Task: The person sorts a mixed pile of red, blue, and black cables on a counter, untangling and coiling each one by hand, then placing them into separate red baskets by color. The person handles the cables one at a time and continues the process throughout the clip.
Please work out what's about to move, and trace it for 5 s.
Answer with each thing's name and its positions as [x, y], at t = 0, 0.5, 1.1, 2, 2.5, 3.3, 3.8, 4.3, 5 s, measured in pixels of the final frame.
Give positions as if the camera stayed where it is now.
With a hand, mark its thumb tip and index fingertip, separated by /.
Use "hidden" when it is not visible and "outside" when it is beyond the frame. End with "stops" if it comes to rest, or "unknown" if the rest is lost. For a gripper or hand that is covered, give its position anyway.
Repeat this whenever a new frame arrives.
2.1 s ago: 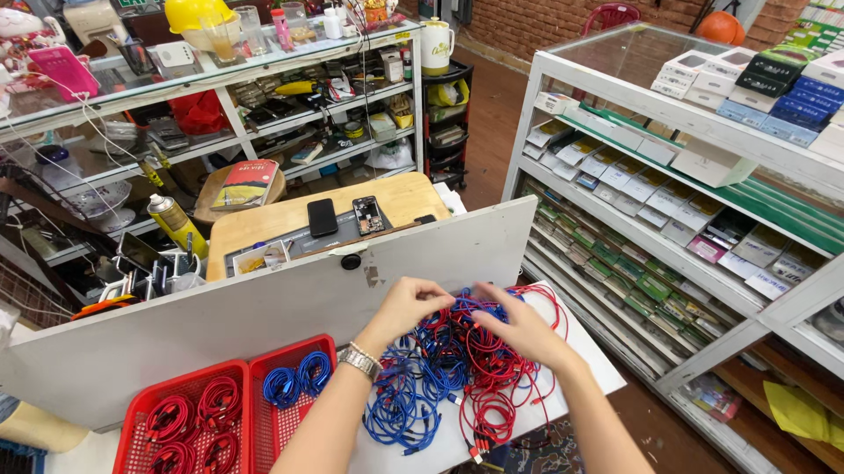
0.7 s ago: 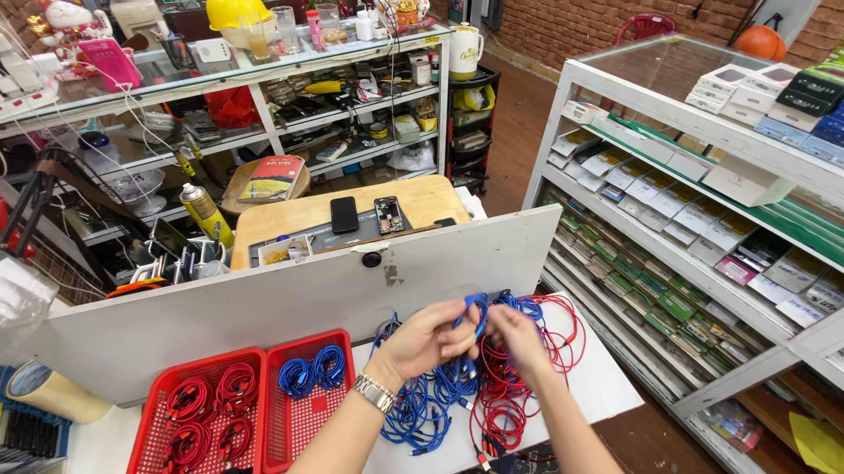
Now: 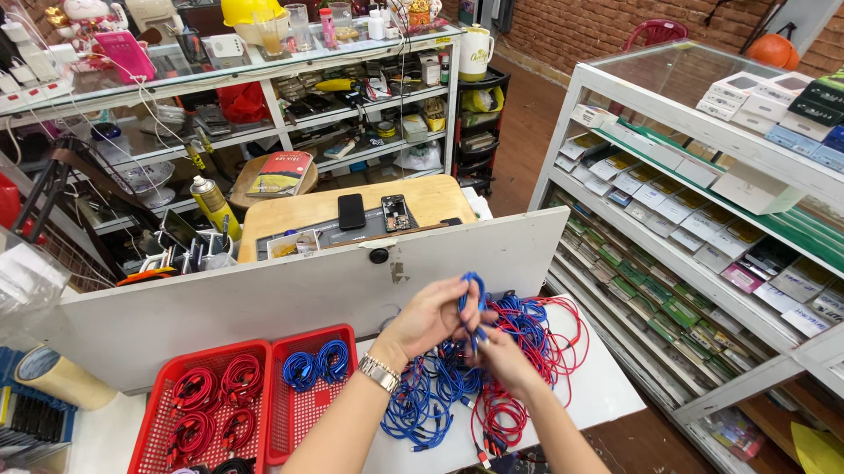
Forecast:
blue braided cable: [471, 303] [472, 320] [439, 315] [427, 314] [444, 321] [355, 347] [306, 408] stops
red braided cable: [396, 364] [396, 364] [396, 364] [396, 364] [396, 364] [396, 364] [396, 364] [389, 360] [436, 289]
left hand: [463, 287]/[472, 301] [461, 298]/[468, 319] [427, 294]/[431, 323] [425, 289]/[436, 293] [449, 321]/[453, 332] [351, 344]/[345, 339] [283, 387]/[282, 383] [350, 343]/[353, 343] [393, 308]/[392, 313]
right hand: [473, 329]/[462, 337] [490, 301]/[481, 307] [497, 292]/[489, 300] [439, 345]/[435, 346] [455, 333]/[466, 307] [362, 355]/[365, 347] [312, 404]/[320, 394] [389, 355]/[386, 345] [468, 266]/[466, 271]

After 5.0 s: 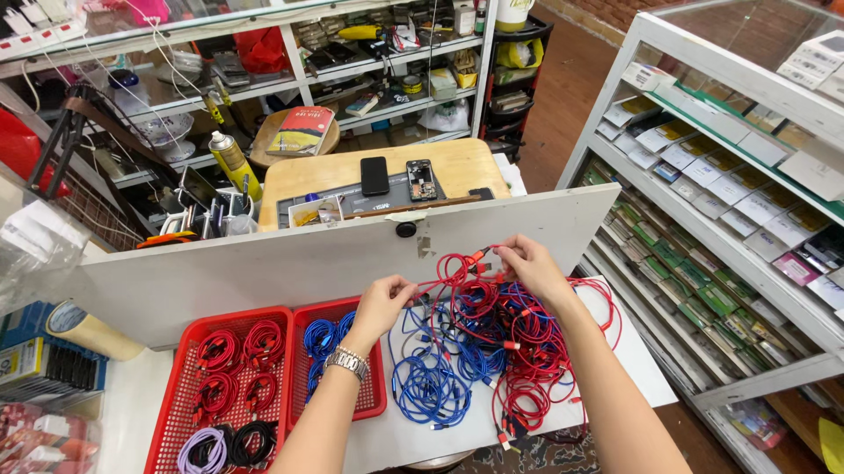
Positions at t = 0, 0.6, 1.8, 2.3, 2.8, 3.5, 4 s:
red braided cable: [462, 270] [499, 274] [457, 291] [473, 315] [455, 276] [460, 270] [475, 280]
left hand: [416, 288]/[414, 293] [486, 317]/[485, 297] [439, 250]/[451, 261] [484, 292]/[481, 311] [457, 258]/[474, 263] [466, 255]/[482, 259] [469, 263]/[487, 287]
right hand: [500, 249]/[497, 254] [550, 224]/[540, 228] [582, 307]/[562, 316] [513, 305]/[500, 316] [450, 337]/[438, 348] [466, 334]/[452, 338] [521, 282]/[510, 290]

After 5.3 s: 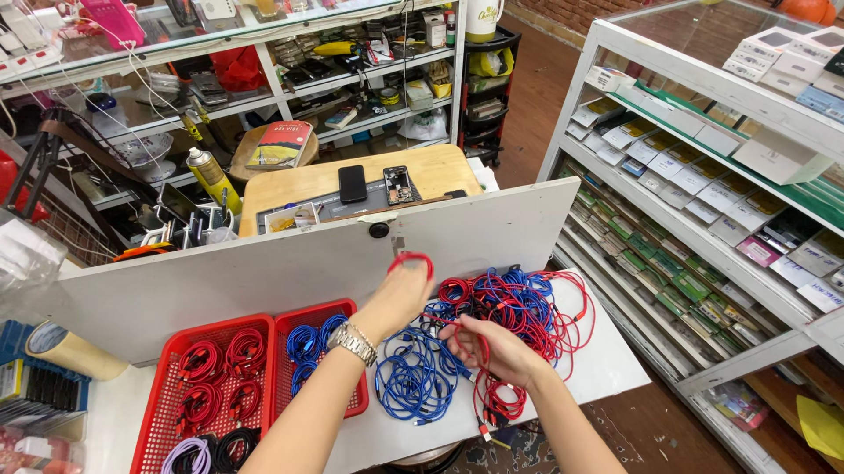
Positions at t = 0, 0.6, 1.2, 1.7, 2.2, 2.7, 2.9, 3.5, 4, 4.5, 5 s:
red braided cable: [411, 267] [436, 305] [417, 292] [374, 279] [427, 308] [412, 304] [425, 324] [417, 278] [415, 279] [430, 300] [449, 301]
left hand: [436, 274]/[423, 274] [455, 330]/[444, 323] [434, 301]/[423, 303] [406, 285]/[392, 289] [438, 314]/[432, 322] [414, 283]/[423, 290] [429, 300]/[435, 319] [434, 275]/[427, 288] [419, 263]/[428, 271] [430, 284]/[432, 298] [446, 301]/[445, 294]
right hand: [466, 313]/[445, 342] [477, 286]/[475, 292] [480, 286]/[455, 294] [473, 294]/[468, 307] [480, 325]/[474, 313] [416, 391]/[420, 394] [458, 276]/[455, 282] [435, 320]/[428, 321] [425, 327]/[420, 324] [438, 299]/[441, 288] [456, 296]/[452, 295]

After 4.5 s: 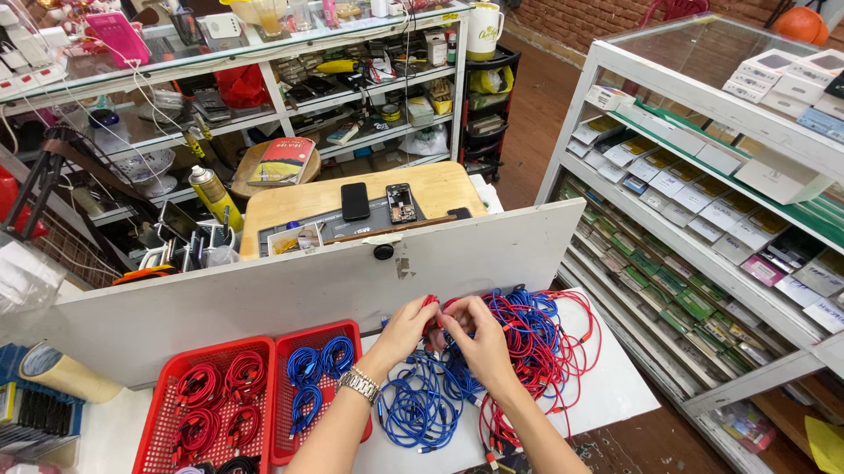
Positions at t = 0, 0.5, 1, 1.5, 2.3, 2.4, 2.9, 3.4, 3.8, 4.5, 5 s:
red braided cable: [434, 319] [454, 320] [425, 325] [315, 369] [259, 396] [245, 421] stops
blue braided cable: hidden hidden hidden hidden hidden hidden [425, 320] [464, 263] [511, 250] [456, 316] [467, 303]
left hand: [436, 304]/[438, 318] [452, 323]/[451, 315] [423, 323]/[409, 315] [283, 377]/[281, 369] [229, 381]/[226, 375] [246, 359]/[247, 354] [406, 336]/[408, 335] [416, 286]/[423, 288] [473, 247]/[459, 217] [448, 310]/[451, 309] [459, 314]/[462, 318]
right hand: [444, 321]/[447, 309] [462, 317]/[458, 316] [435, 332]/[431, 323] [320, 365]/[315, 358] [261, 381]/[269, 376] [300, 348]/[303, 350] [431, 296]/[433, 303] [555, 269]/[549, 278] [464, 267]/[451, 288] [471, 293]/[471, 277] [484, 291]/[479, 296]

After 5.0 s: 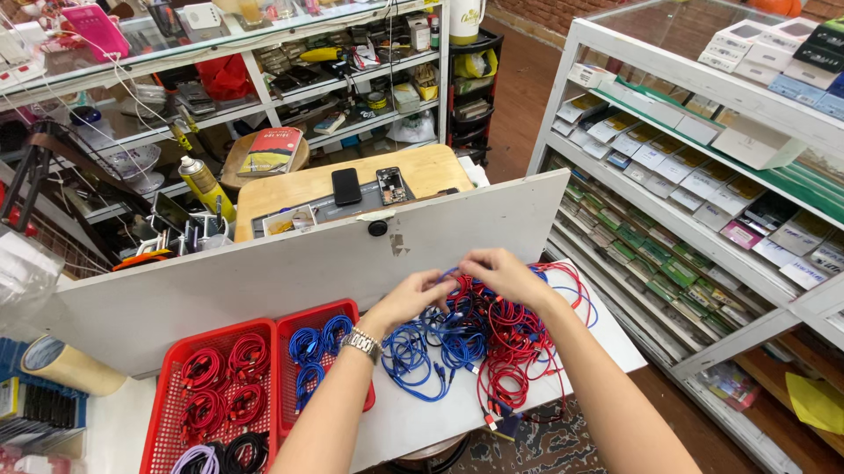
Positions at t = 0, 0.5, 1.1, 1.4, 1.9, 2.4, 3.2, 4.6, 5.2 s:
blue braided cable: [451, 276] [446, 246] [482, 308] [481, 288] [465, 268] [427, 253] [469, 266] [476, 264] [474, 287]
left hand: [444, 287]/[448, 292] [422, 263]/[437, 270] [380, 249]/[391, 253] [472, 278]/[459, 304] [439, 283]/[443, 308] [437, 254]/[445, 264] [462, 259]/[470, 288] [459, 249]/[466, 271] [461, 267]/[462, 290]
right hand: [467, 263]/[462, 269] [499, 277]/[493, 287] [580, 326]/[575, 325] [481, 290]/[476, 271] [547, 226]/[539, 233] [445, 323]/[437, 337] [500, 257]/[492, 268] [509, 266]/[500, 272] [494, 281]/[491, 284]

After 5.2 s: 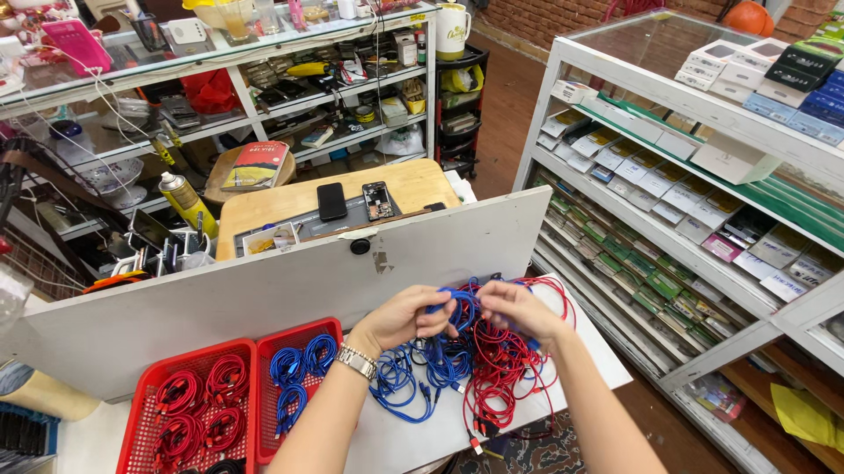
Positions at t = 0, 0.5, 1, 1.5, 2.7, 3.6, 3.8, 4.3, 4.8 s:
blue braided cable: [456, 309] [424, 287] [451, 315] [438, 314] [287, 393] [289, 401] stops
blue braided cable: [400, 381] [400, 381] [400, 381] [400, 381] [400, 381] [392, 361] [397, 351] [400, 348] [391, 282]
left hand: [444, 287]/[446, 310] [436, 278]/[442, 280] [455, 305]/[462, 321] [436, 313]/[435, 304] [286, 396]/[283, 391] [370, 355]/[375, 354] [384, 316]/[386, 313] [407, 283]/[415, 296] [394, 307]/[385, 287]
right hand: [480, 299]/[477, 302] [443, 325]/[433, 316] [459, 316]/[443, 300] [439, 307]/[444, 308] [298, 390]/[307, 377] [401, 391]/[404, 384] [415, 319]/[418, 320] [414, 299]/[417, 283] [395, 243]/[396, 261]

